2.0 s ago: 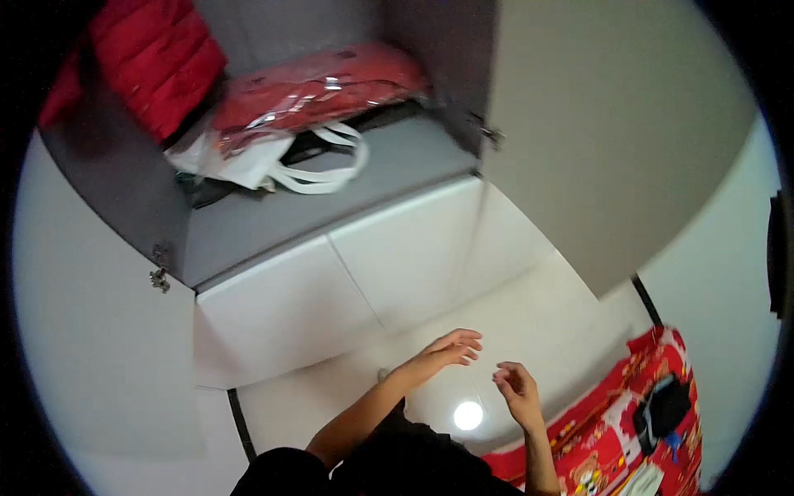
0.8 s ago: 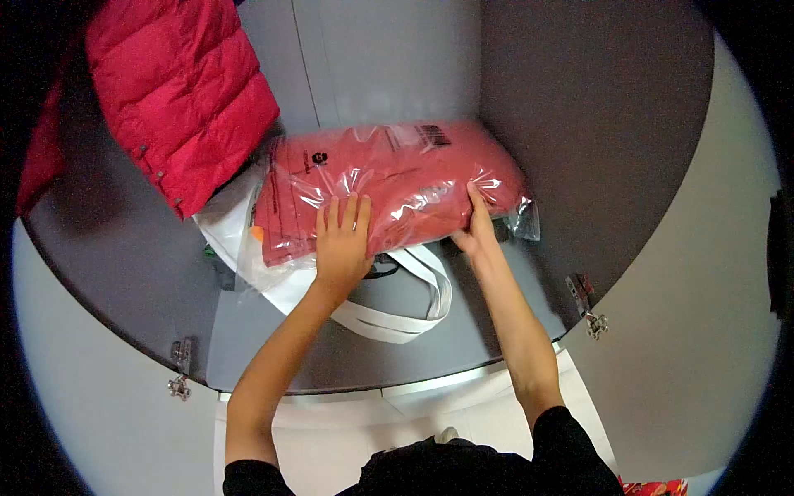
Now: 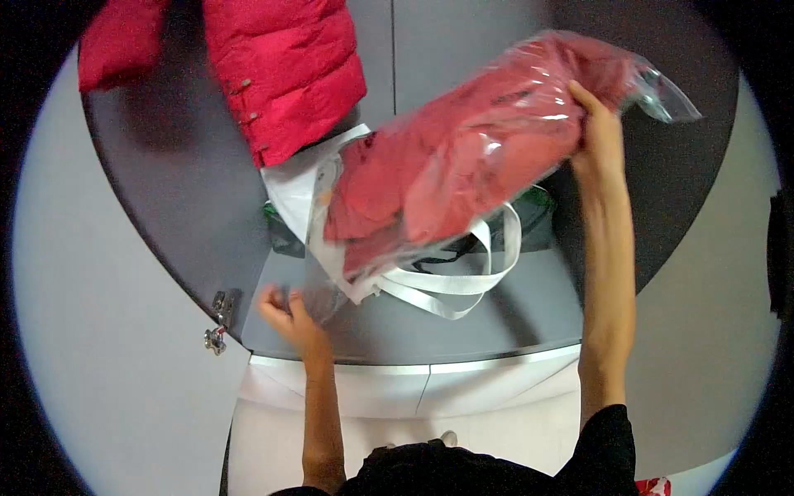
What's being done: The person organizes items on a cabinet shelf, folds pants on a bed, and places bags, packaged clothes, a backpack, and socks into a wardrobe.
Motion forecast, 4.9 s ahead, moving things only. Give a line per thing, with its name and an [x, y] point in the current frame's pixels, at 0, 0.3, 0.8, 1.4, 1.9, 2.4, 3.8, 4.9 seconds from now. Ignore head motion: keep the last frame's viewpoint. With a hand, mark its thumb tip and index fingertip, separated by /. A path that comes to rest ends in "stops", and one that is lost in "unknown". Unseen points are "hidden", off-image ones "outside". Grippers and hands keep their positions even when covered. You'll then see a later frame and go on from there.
red clothing in clear plastic bag: [471, 159] [475, 203] [534, 215] [499, 252] [488, 304] [635, 392] hidden hidden
white tote bag with orange logo: [308, 198] [308, 198] [308, 198] [308, 198] [308, 198] [308, 198] hidden [388, 243]
navy backpack with tan trim: hidden hidden hidden hidden [650, 235] [723, 319] hidden hidden
left hand: [305, 281]/[288, 277] [333, 274]/[362, 273] [465, 295]/[483, 296] [423, 313]/[430, 303] [341, 364]/[352, 345] [373, 430]/[371, 393] outside [391, 323]/[382, 301]
right hand: [573, 79]/[574, 70] [644, 94]/[637, 80] [641, 125]/[645, 112] [608, 196]/[612, 187] [597, 327]/[590, 312] [633, 419]/[646, 387] unknown

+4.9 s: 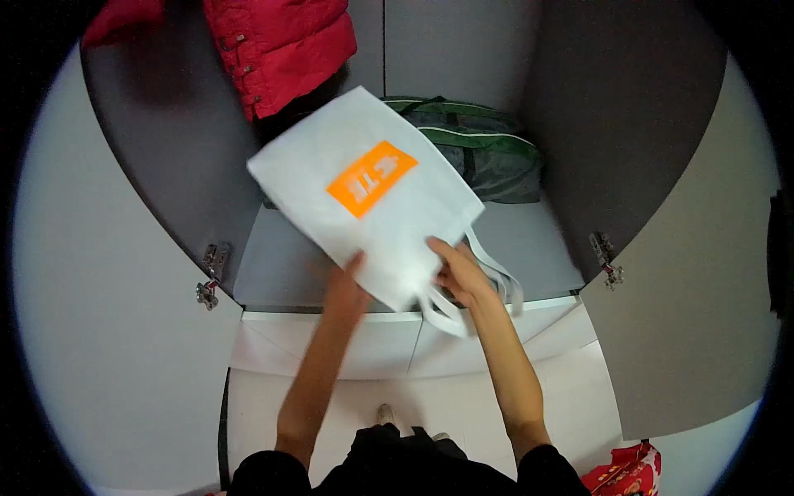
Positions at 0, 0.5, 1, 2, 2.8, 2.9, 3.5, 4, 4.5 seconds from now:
white tote bag with orange logo: [367, 193] [489, 326] outside hidden hidden hidden hidden hidden hidden
green and gray ZUEI duffel bag: [459, 164] [459, 164] [459, 164] [459, 164] [381, 159] [383, 161] [385, 163] [385, 156] [386, 154]
left hand: [370, 272]/[361, 250] [396, 386]/[415, 369] [477, 453]/[474, 456] outside/[554, 493] [307, 133]/[296, 113] [313, 132]/[305, 118] [286, 144]/[283, 128] [350, 151]/[349, 116] [302, 159]/[296, 115]
right hand: [434, 242]/[437, 240] [569, 380]/[572, 363] outside [518, 494]/[516, 492] [438, 132]/[452, 113] [442, 125]/[458, 111] [465, 138]/[471, 119] [390, 151]/[387, 124] [462, 140]/[467, 107]

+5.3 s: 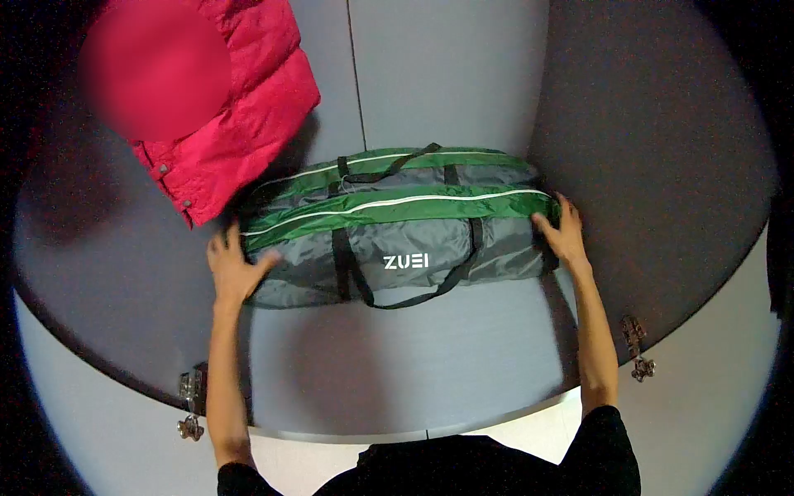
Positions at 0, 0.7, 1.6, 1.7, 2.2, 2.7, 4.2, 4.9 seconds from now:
green and gray ZUEI duffel bag: [397, 248] [393, 247] [392, 245] [396, 249] [390, 244] [387, 176] stops
left hand: [276, 265]/[240, 223] [235, 250]/[235, 267] [228, 256]/[235, 257] [228, 262]/[232, 266] [214, 268]/[216, 265] [206, 215]/[210, 212] [295, 201]/[274, 174] [297, 203]/[276, 171]
right hand: [530, 223]/[556, 191] [551, 214]/[559, 222] [558, 217]/[559, 220] [560, 222]/[566, 225] [566, 211]/[573, 206] [548, 143]/[548, 140] [470, 165]/[479, 132] [475, 170]/[482, 136]

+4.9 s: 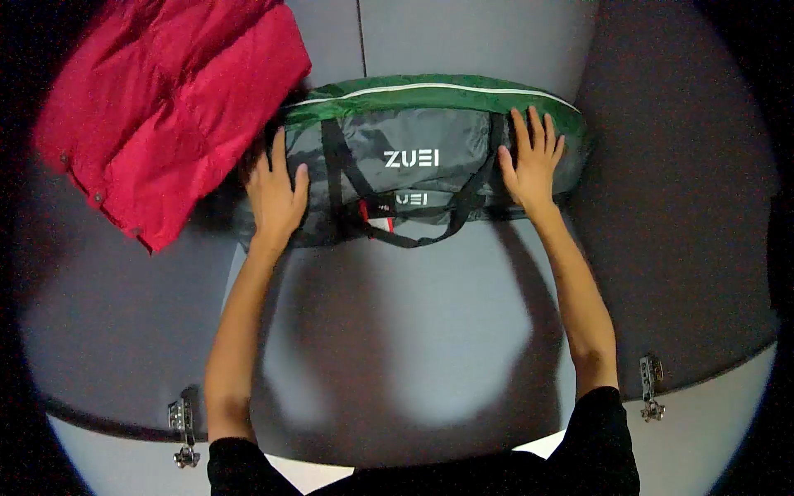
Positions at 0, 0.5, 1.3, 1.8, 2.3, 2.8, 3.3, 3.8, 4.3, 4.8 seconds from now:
left hand: [300, 165]/[278, 130] [362, 289]/[362, 253] [498, 452]/[504, 437] outside outside outside unknown
right hand: [503, 148]/[515, 112] [510, 221]/[525, 194] [565, 423]/[570, 408] outside unknown

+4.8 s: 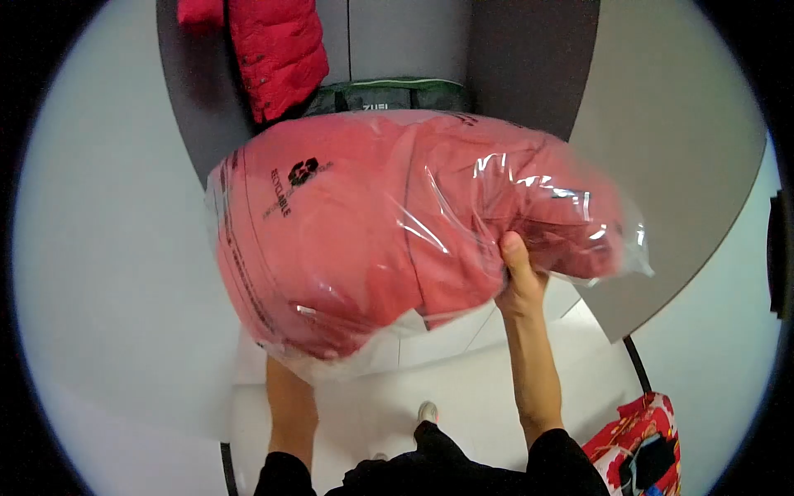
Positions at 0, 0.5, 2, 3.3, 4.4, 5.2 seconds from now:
red clothing in clear plastic bag: [409, 229] [405, 186] [386, 185] [398, 176] hidden hidden
right hand: [498, 245]/[509, 209] [436, 225]/[426, 234] [377, 149]/[379, 137] [419, 196]/[424, 174] outside unknown

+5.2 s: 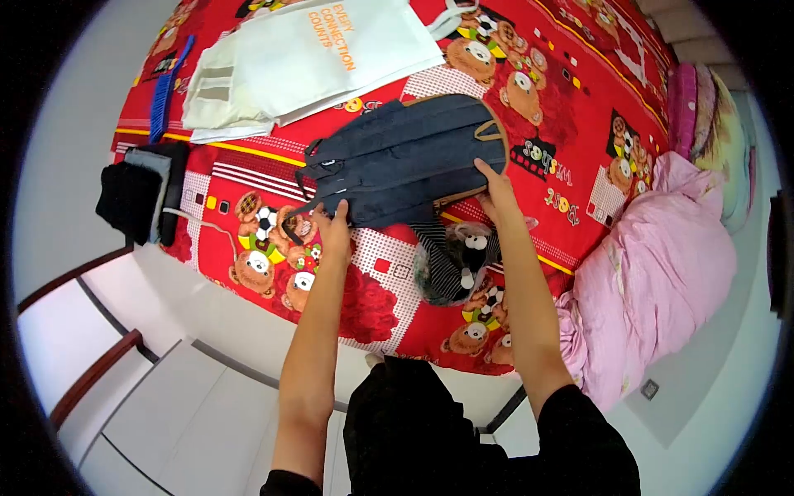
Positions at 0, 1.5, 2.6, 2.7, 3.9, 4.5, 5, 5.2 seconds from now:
navy backpack with tan trim: [407, 159] outside outside outside outside outside hidden hidden
left hand: [348, 206]/[326, 198] outside unknown
right hand: [477, 162]/[483, 158] outside unknown

